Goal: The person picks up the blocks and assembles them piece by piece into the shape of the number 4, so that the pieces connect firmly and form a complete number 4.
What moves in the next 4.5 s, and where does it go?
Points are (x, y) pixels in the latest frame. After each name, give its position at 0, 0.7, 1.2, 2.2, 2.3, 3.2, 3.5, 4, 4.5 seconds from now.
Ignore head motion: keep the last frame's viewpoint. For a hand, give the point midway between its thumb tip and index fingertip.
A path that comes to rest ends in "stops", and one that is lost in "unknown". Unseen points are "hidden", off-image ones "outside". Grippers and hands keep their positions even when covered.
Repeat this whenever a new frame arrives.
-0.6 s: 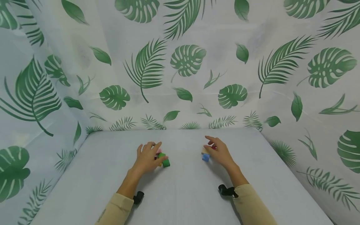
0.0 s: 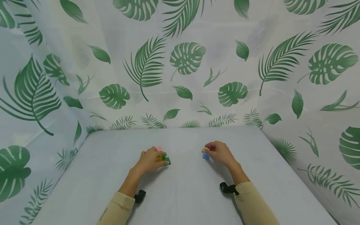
dark green block: (167, 161) (167, 163) (167, 165) (170, 168) (170, 168) (174, 170) (176, 172) stops
light blue block: (206, 156) (205, 156) (203, 157) (197, 158) (196, 158) (186, 158) (182, 160) (182, 161) (181, 163)
left hand: (174, 158) (172, 164) (172, 166) (175, 167) (175, 167) (179, 169) (181, 171) stops
right hand: (211, 149) (212, 155) (209, 156) (204, 157) (204, 157) (192, 156) (190, 158) (189, 160) (188, 161)

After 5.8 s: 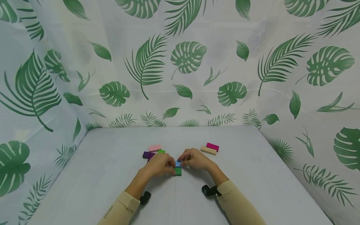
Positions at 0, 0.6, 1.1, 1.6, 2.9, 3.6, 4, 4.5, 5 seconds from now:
left hand: (181, 170) (181, 172) (181, 173) (180, 172) (167, 153) (166, 159) (166, 158) (166, 159) (169, 159)

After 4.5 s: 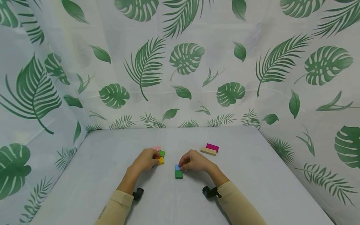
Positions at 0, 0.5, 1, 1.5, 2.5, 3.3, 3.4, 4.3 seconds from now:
yellow block: (161, 161) (164, 161) (172, 160) (176, 160) stops
left hand: (166, 160) (169, 160) (177, 159) (181, 160) (182, 159) unknown

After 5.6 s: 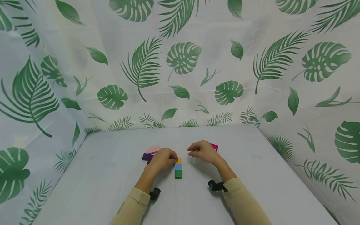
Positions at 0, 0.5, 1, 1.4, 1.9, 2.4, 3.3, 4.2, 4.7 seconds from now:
long natural wood block: (208, 150) (208, 150) (207, 150) (208, 150) (206, 151) (202, 152) (189, 154) (186, 154) (183, 155)
right hand: (194, 152) (205, 149) (210, 150) (212, 149) (211, 151) (207, 152) (194, 153) (192, 153) (190, 155)

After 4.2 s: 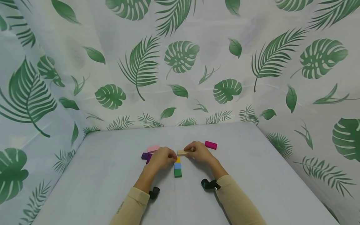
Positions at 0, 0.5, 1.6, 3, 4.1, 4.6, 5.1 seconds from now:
left hand: (182, 160) (182, 160) (182, 160) (182, 159) (169, 146) stops
right hand: (191, 152) (189, 154) (188, 154) (187, 155) stops

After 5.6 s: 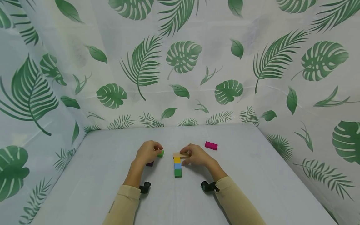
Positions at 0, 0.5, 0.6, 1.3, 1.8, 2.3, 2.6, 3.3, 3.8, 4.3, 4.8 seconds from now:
long purple block: (150, 162) (150, 162) (150, 162) (150, 162) (151, 160) (151, 160) (151, 160) (153, 160) (157, 162) (159, 162) (161, 161)
left hand: (168, 150) (168, 151) (168, 151) (162, 155) (159, 157) (159, 158) (159, 159) (159, 160) (162, 162) (165, 162) (166, 161)

